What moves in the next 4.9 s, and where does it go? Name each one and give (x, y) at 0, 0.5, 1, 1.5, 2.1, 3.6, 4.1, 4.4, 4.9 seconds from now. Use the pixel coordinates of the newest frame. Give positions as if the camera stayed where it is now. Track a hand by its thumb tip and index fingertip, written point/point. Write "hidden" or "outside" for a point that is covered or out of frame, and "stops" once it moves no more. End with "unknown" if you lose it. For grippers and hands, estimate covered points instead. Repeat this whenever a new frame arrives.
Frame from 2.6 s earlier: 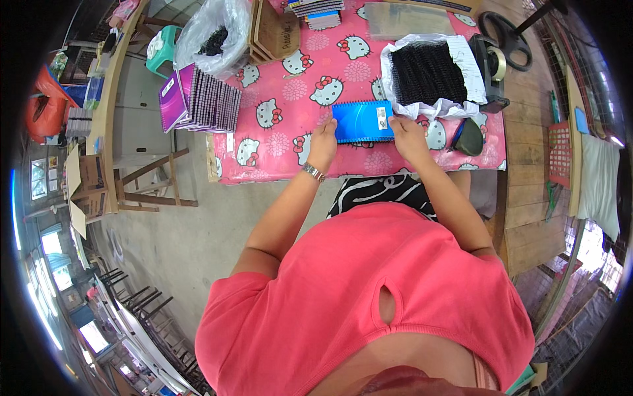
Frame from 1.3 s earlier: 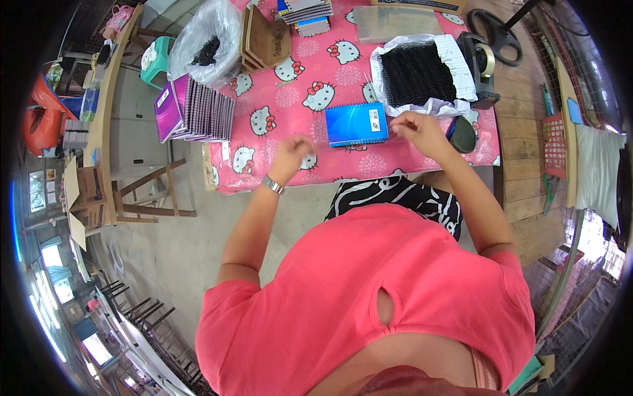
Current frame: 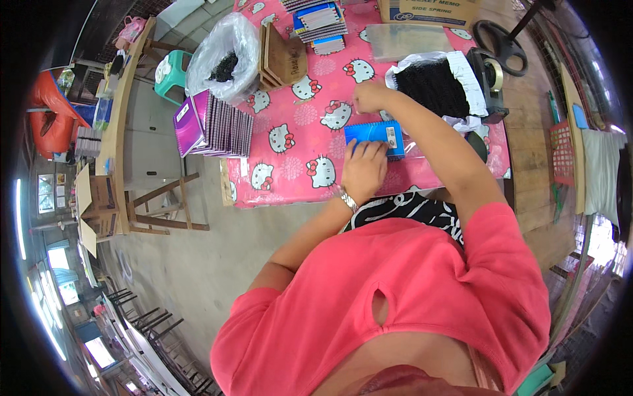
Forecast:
stack of spiral notebooks with blue and purple covers: (375, 139) (369, 142) (377, 144) (374, 142) (364, 144) (358, 143) (360, 146) (359, 143) (360, 149)
clear plastic wrapping sheet: (376, 131) (369, 142) (377, 143) (374, 142) (364, 144) (358, 143) (360, 146) (359, 143) (360, 149)
left hand: (384, 159)/(387, 145) (357, 142)/(357, 124) (364, 148)/(359, 116) (363, 139)/(365, 131) (349, 141)/(347, 142) (365, 168)/(357, 149) (367, 168)/(360, 151) (363, 173)/(356, 154) (322, 129)/(337, 144)
right hand: (365, 113)/(364, 106) (370, 144)/(368, 137) (380, 124)/(372, 115) (388, 171)/(390, 153) (360, 196)/(355, 163) (442, 118)/(442, 120) (370, 150)/(375, 145) (376, 149)/(388, 137) (393, 143)/(380, 154)

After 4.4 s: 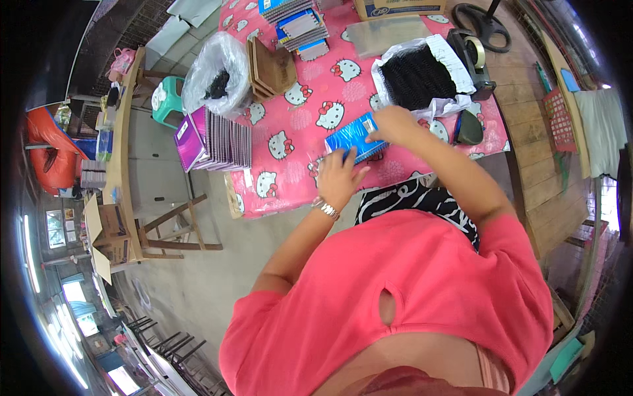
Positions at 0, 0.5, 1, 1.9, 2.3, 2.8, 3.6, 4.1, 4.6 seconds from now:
left hand: (363, 167)/(354, 150) (316, 129)/(334, 143) (322, 145)/(336, 132) (390, 168)/(382, 133) (385, 169)/(378, 136) (383, 167)/(379, 138) (356, 154)/(356, 132) (349, 137)/(345, 131) (352, 134)/(348, 117)
right hand: (373, 142)/(383, 130) (385, 131)/(377, 145) (375, 161)/(366, 141) (489, 79)/(486, 79) (475, 98)/(475, 97) (368, 132)/(372, 124) (369, 154)/(359, 123) (429, 76)/(425, 72) (485, 77)/(484, 77)

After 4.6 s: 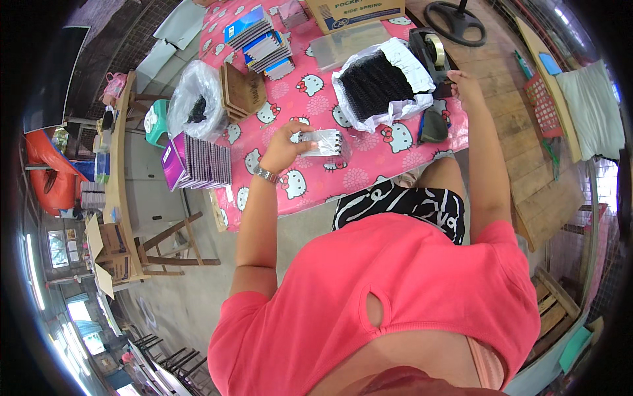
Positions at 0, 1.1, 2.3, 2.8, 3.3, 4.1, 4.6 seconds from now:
left hand: (314, 146)/(310, 130) (311, 140)/(315, 135) (308, 145)/(305, 135) (307, 169)/(308, 154) (341, 164)/(327, 149) (358, 171)/(343, 145) (353, 173)/(343, 149)
right hand: (449, 72)/(448, 73) (319, 132)/(336, 125) (334, 135)/(339, 116) (360, 156)/(341, 144) (362, 140)/(351, 125) (432, 89)/(429, 91) (336, 139)/(346, 123)

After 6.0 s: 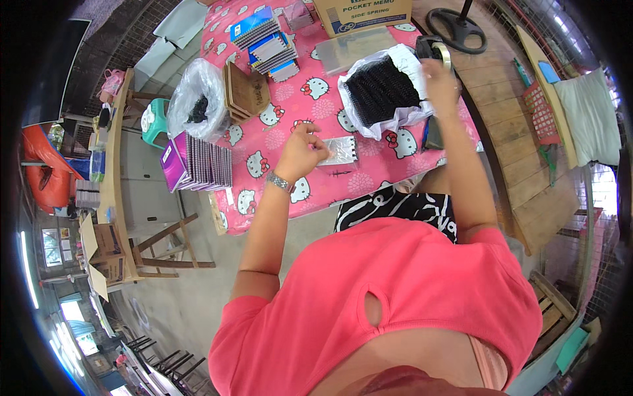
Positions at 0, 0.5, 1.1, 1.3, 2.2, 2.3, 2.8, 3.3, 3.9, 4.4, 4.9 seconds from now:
stack of spiral notebooks with blue and purple covers: (336, 151) (334, 150) (315, 156) (311, 152) (229, 45) (216, 14) outside outside outside stops
clear plastic wrapping sheet: (336, 151) (336, 151) (340, 156) (341, 156) (280, 64) (258, 24) outside (312, 2) hidden hidden hidden
left hand: (328, 154)/(324, 150) (327, 152)/(326, 140) (330, 151)/(333, 141) (329, 146)/(330, 132) (246, 98)/(256, 89) (289, 106)/(281, 103) (327, 127)/(311, 116) (331, 125)/(316, 113) (327, 127)/(313, 115) stops
right hand: (422, 68)/(423, 64) (461, 99)/(458, 100) (333, 143)/(345, 126) (340, 145)/(352, 131) (303, 68)/(302, 63) (282, 21)/(278, 26) outside/(291, 1) (304, 8)/(302, 14) (334, 50)/(339, 47) (350, 72)/(347, 66) (346, 73)/(346, 68)

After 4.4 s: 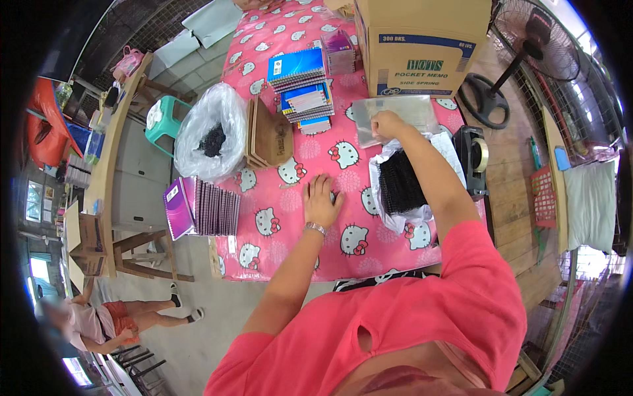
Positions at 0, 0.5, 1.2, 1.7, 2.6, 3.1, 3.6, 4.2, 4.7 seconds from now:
clear plastic wrapping sheet: hidden hidden (389, 118) (387, 118) (383, 115) (395, 85) (444, 53) (409, 254) (317, 250)
pile of clear plastic sheets: (398, 119) (398, 119) (398, 119) (398, 119) (390, 124) (399, 119) (381, 109) (389, 121) (389, 121)
left hand: (342, 194)/(330, 179) (341, 195)/(329, 179) (342, 195)/(330, 179) (341, 194)/(330, 179) (354, 127)/(338, 120) (364, 112)/(362, 109) (335, 116)/(334, 117) (387, 260)/(384, 202) (302, 224)/(310, 222)
right hand: (377, 137)/(375, 130) (373, 139)/(374, 133) (376, 140)/(376, 131) (374, 141)/(374, 137) (382, 91)/(389, 94) (406, 53)/(406, 53) (489, 33)/(491, 32) (407, 249)/(400, 247) (343, 199)/(336, 192)

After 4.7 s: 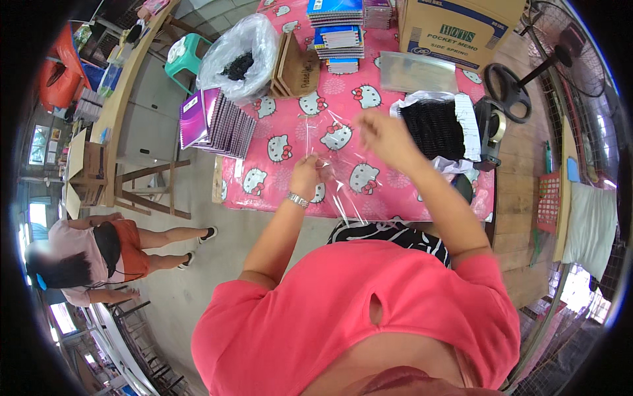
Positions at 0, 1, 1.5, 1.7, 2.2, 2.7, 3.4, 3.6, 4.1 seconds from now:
clear plastic wrapping sheet: (334, 163) (310, 177) (345, 168) (340, 177) (329, 170) (342, 172) stops
stack of blue spiral notebooks: (335, 8) (335, 8) (335, 8) (335, 8) (335, 8) (335, 8) (335, 8) (336, 6) (342, 78)
left hand: (316, 154)/(324, 155) (313, 160)/(298, 151) (335, 164)/(336, 150) (363, 190)/(367, 158) (373, 179)/(369, 143) (412, 180)/(410, 149) (374, 185)/(370, 159) (374, 189)/(369, 163) (336, 136)/(309, 103)
right hand: (365, 129)/(360, 121) (349, 170)/(348, 162) (374, 136)/(380, 139) (372, 139)/(375, 130) (413, 154)/(412, 144) (416, 146)/(416, 136) (368, 26)/(368, 29) (358, 3)/(364, 10) (364, 78)/(361, 52)

